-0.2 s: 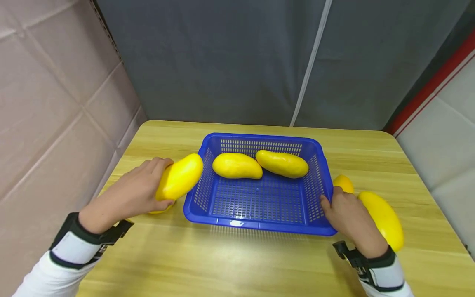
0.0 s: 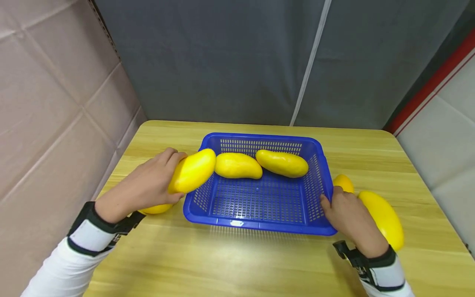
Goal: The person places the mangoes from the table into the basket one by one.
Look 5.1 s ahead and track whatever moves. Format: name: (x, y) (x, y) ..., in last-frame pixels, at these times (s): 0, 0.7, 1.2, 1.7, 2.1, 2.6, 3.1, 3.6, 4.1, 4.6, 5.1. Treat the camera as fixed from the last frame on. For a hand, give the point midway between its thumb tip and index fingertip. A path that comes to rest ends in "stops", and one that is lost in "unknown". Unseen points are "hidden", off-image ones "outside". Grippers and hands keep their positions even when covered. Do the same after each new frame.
large yellow mango: (191, 172) (235, 172) (240, 177) (243, 183) (241, 186) (240, 188) (240, 189) (239, 189) (239, 188) stops
left hand: (183, 178) (225, 174) (234, 176) (238, 181) (238, 187) (237, 189) (236, 189) (235, 190) (236, 190) (222, 175) (194, 169)

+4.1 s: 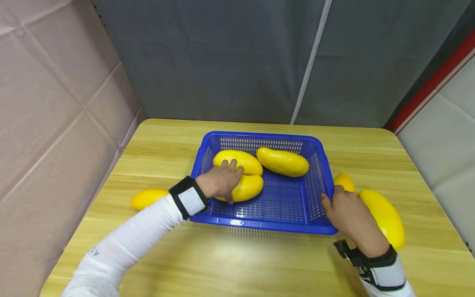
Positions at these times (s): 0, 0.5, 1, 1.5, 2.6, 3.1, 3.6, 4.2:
small orange-yellow mango: (150, 198) (150, 198) (150, 198) (150, 198) (159, 199) (160, 199) (157, 179) (196, 168)
left hand: (236, 189) (223, 174) (194, 168) (164, 181) (157, 203) (157, 201) (153, 181) (192, 169)

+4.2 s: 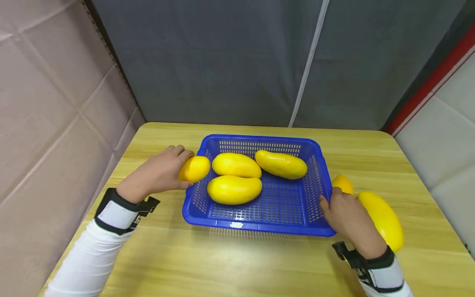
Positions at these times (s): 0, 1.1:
small orange-yellow mango: (192, 170) (274, 177)
left hand: (190, 172) (271, 176)

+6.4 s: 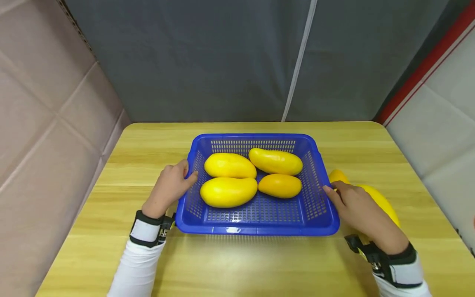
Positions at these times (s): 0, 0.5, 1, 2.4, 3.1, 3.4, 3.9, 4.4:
small orange-yellow mango: (339, 178) (339, 178) (338, 188) hidden (346, 184) (352, 178) (332, 174) (295, 183)
right hand: (327, 191) (351, 191) (342, 194) unknown

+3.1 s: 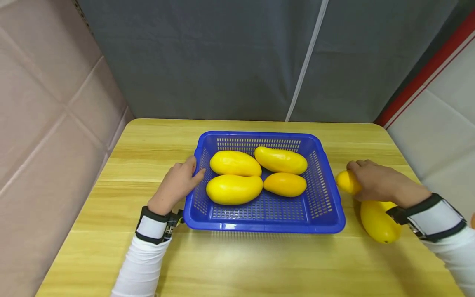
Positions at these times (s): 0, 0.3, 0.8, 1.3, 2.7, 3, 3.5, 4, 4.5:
small orange-yellow mango: (350, 183) (356, 178) (337, 173) (299, 181) (240, 206) (231, 207) (225, 209) (224, 211) (220, 211)
right hand: (354, 186) (361, 182) (338, 176) (300, 182) (239, 207) (229, 207) (220, 208) (217, 209) (212, 212)

